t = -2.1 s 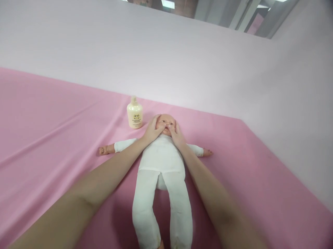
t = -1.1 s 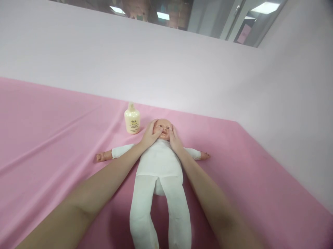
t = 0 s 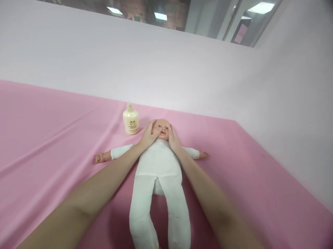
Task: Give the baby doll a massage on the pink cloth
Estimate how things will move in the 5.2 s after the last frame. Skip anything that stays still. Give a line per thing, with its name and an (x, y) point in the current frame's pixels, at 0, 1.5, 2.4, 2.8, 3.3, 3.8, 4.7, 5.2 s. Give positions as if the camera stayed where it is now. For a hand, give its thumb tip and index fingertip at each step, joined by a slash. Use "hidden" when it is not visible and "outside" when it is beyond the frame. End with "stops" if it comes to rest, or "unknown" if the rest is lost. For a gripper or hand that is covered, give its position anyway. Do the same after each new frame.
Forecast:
left hand: (160, 129)/(157, 120) (158, 126)/(157, 120) (154, 124)/(156, 120) stops

